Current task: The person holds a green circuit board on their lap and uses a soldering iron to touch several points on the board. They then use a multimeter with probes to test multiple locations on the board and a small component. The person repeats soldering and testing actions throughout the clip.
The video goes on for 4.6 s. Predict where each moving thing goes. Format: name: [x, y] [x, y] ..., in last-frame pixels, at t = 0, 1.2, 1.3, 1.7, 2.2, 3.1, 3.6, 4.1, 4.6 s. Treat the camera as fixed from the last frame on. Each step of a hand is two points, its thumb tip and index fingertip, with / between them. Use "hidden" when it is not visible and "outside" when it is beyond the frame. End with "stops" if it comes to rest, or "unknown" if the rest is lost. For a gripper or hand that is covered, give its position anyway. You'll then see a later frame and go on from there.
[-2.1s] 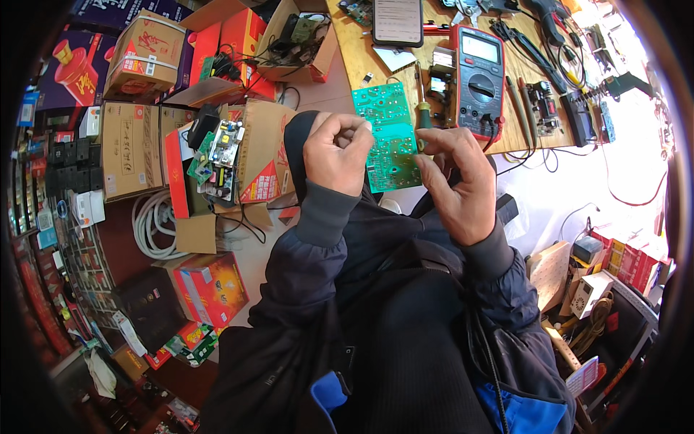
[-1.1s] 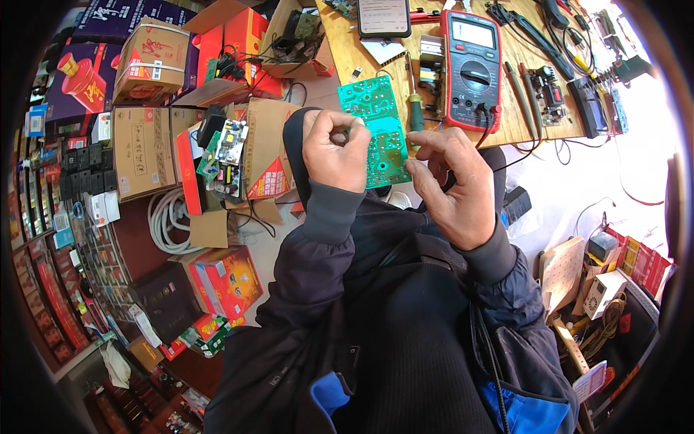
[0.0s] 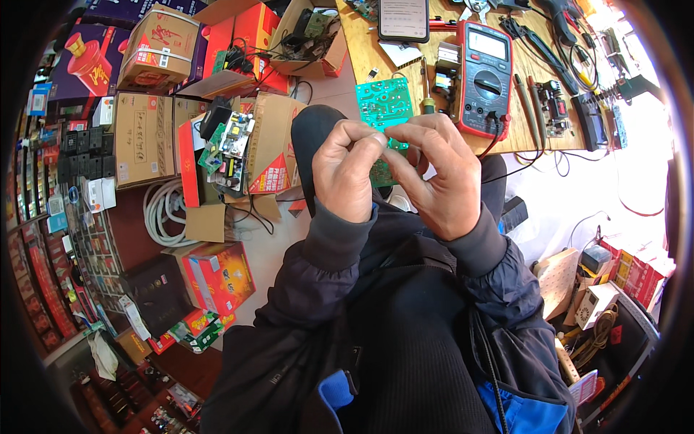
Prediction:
tiny component with thin wire leads: [387, 137] [410, 148] [411, 150] [409, 146] [410, 156] [402, 154] [400, 154] [404, 161] [404, 162]
left hand: [375, 139]/[374, 143] [402, 151]/[399, 155] [405, 154]/[400, 159] [392, 145]/[401, 154] [401, 153]/[400, 157] [393, 155]/[395, 155] [388, 154]/[388, 150] [393, 164]/[396, 154] [384, 162]/[392, 155]
right hand: [390, 157]/[392, 133] [418, 160]/[420, 151] [418, 160]/[424, 153] [423, 157]/[427, 150] [415, 163]/[416, 159] [407, 165]/[405, 152] [403, 165]/[407, 158] [407, 171]/[414, 168] [409, 172]/[412, 169]

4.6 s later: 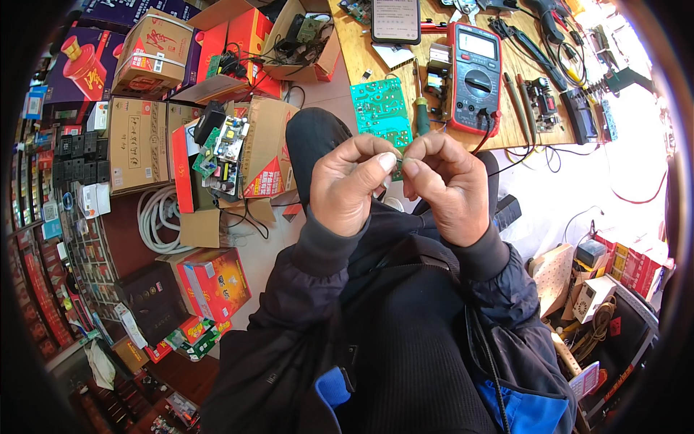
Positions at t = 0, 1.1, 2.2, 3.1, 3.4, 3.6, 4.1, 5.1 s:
tiny component with thin wire leads: [399, 158] [396, 157] [395, 158] [400, 158] [400, 166] [403, 169] [404, 175] hidden
left hand: [380, 159]/[388, 153] [379, 158]/[384, 150] [381, 156]/[385, 150] [385, 153]/[390, 153] [385, 155]/[391, 161] [389, 157]/[394, 169] [396, 167]/[398, 173] [356, 132]/[360, 133]
right hand: [405, 168]/[407, 165] [410, 163]/[403, 163] [406, 163]/[401, 161] [404, 169]/[405, 163] [402, 176]/[408, 166] [406, 179]/[412, 170] [408, 186]/[416, 177] [393, 135]/[391, 119]

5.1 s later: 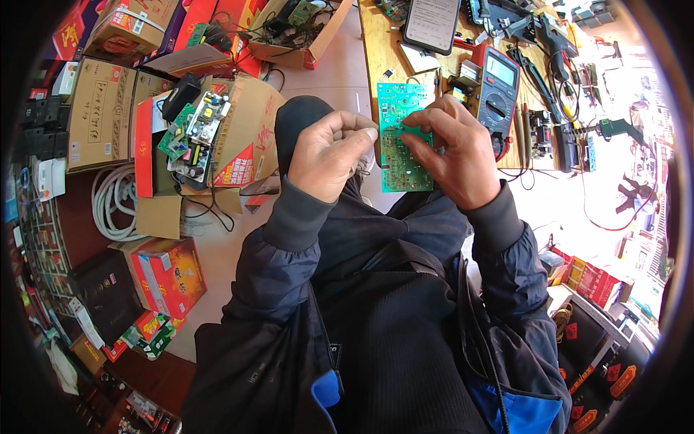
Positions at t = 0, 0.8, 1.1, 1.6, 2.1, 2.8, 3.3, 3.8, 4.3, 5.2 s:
green circuit board: [406, 138] [406, 137] [406, 138] [401, 137] [399, 137] [399, 137] [399, 136] [388, 134] stops
left hand: [373, 133]/[374, 133] [381, 128]/[374, 129] [384, 126]/[373, 125] [391, 119]/[377, 117] [372, 109]/[362, 118] [374, 118]/[363, 114] [381, 125]/[376, 122] [366, 123]/[360, 121] [370, 115]/[363, 116] [368, 117]/[364, 117]
right hand: [411, 143]/[413, 126] [411, 139]/[410, 120] [435, 173]/[437, 154] [449, 201]/[451, 182] [460, 199]/[464, 183] [473, 202]/[475, 192] [473, 204]/[475, 195] [478, 210]/[481, 197] [486, 211]/[490, 198] [483, 209]/[487, 196]

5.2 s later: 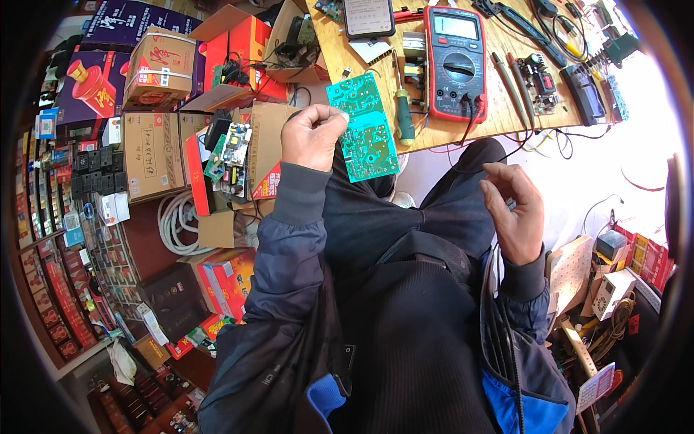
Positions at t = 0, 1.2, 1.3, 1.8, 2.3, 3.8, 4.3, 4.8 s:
left hand: [343, 117]/[342, 119] [343, 123]/[340, 120] [345, 126]/[341, 119] [351, 128]/[349, 116] stops

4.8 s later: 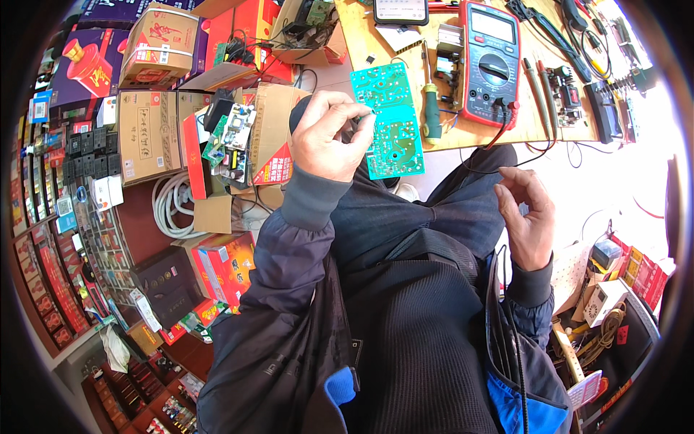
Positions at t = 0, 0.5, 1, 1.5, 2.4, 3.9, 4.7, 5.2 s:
left hand: [368, 121]/[365, 112] [369, 118]/[367, 109] [362, 119]/[351, 105] [328, 129]/[326, 141] [318, 136]/[310, 164] [327, 141]/[312, 167] [372, 126]/[365, 113] [381, 114]/[378, 110]
right hand: [498, 190]/[500, 174] [498, 192]/[499, 174] [466, 176]/[468, 156] [547, 148]/[553, 153] [549, 122]/[555, 111] [520, 145]/[522, 135] [428, 149]/[431, 136] [395, 124]/[402, 117]

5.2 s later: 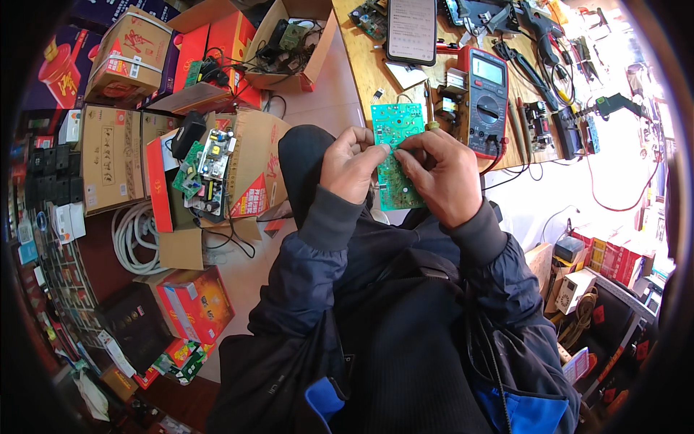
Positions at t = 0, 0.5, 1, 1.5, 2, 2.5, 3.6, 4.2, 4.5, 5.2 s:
left hand: [384, 147]/[378, 143] [383, 148]/[378, 145] [382, 150]/[376, 144] [380, 148]/[374, 142] [380, 146]/[374, 141] [378, 149]/[373, 141] [378, 147]/[371, 140] [380, 158]/[380, 145] stops
right hand: [402, 157]/[407, 151] [399, 156]/[407, 150] [405, 166]/[405, 154] [401, 161]/[403, 151] [399, 159]/[402, 152] [396, 156]/[403, 150] [478, 182]/[483, 173] [481, 191]/[486, 180] [486, 193]/[491, 180] [488, 193]/[493, 182]

